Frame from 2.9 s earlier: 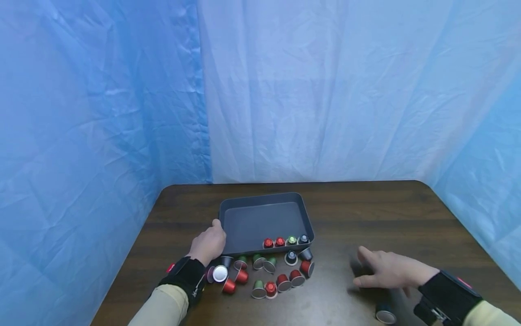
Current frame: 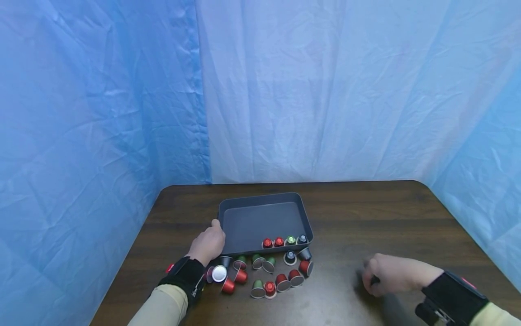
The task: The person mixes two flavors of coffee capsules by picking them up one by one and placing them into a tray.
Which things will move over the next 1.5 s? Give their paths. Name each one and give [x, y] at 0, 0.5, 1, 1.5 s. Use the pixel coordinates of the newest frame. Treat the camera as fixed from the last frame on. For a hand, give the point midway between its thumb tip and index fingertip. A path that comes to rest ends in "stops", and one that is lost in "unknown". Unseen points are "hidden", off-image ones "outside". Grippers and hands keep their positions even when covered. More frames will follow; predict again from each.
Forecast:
black coffee capsule: [374, 281] [359, 261] [344, 242] [323, 224]
right hand: [366, 289] [348, 263] [332, 249] [314, 232]

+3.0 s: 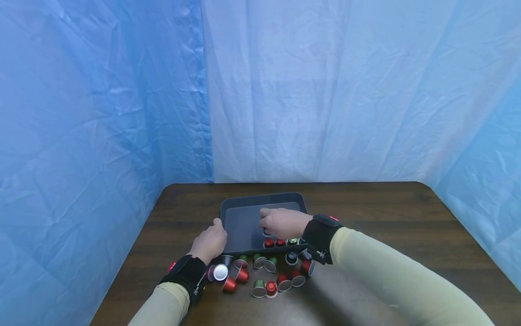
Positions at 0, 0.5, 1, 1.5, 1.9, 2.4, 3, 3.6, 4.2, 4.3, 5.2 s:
black coffee capsule: [267, 233] [256, 238] [257, 243] stops
right hand: [261, 233] [252, 239] [254, 241] [253, 237] [265, 233] [281, 235] [300, 245] [306, 251] [304, 251] [304, 252] [307, 260]

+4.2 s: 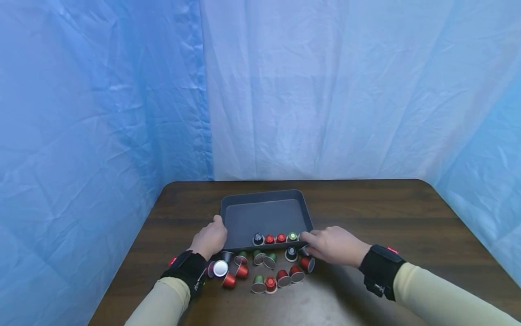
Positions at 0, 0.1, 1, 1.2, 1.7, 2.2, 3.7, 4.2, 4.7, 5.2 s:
black coffee capsule: [304, 251] [304, 251] [307, 254] [309, 256] [314, 257] [316, 249] [306, 219] [299, 219] [297, 223] [298, 227]
right hand: [303, 248] [303, 249] [306, 257] [307, 258] [309, 259] [311, 251] [301, 224] [295, 223] [292, 226] [296, 229]

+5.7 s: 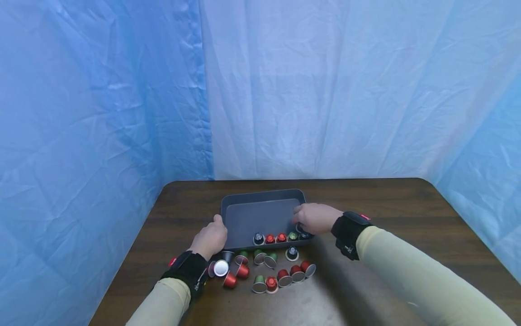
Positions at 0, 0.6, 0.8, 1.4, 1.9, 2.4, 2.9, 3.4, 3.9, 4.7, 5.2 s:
red coffee capsule: [309, 269] [309, 269] [309, 269] [309, 269] [309, 269] [304, 268] [304, 269] [306, 269] [309, 268] [309, 257] [302, 238]
right hand: [295, 227] [295, 232] [299, 236] [307, 252] [302, 267] [300, 274] [301, 274] [302, 274] [304, 273] [300, 262] [296, 245]

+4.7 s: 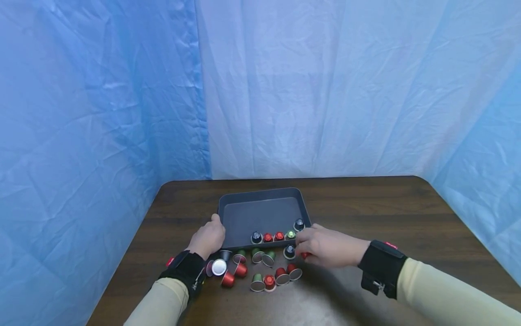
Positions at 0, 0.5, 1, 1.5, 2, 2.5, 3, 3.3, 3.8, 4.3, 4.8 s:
red coffee capsule: [306, 255] [299, 237] [293, 218] [290, 216] [288, 222] stops
right hand: [298, 260] [293, 243] [286, 224] [283, 221] [281, 225] [280, 228] [281, 230] [280, 225] [283, 232] [289, 247] [290, 255]

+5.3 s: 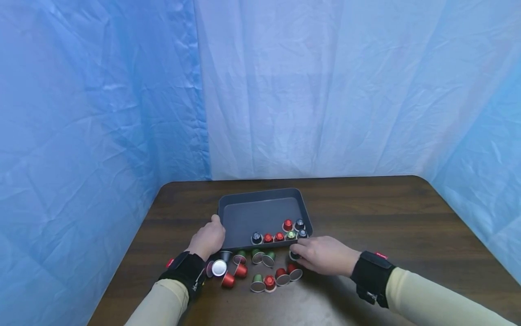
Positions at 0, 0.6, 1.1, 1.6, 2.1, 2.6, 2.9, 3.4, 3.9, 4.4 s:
black coffee capsule: [294, 254] [301, 256] [306, 259] [309, 261] [309, 253] [301, 232] [297, 227] [290, 219] [280, 216] [277, 221]
right hand: [293, 258] [299, 258] [302, 260] [303, 263] [303, 255] [297, 237] [289, 230] [283, 222] [275, 218] [271, 222]

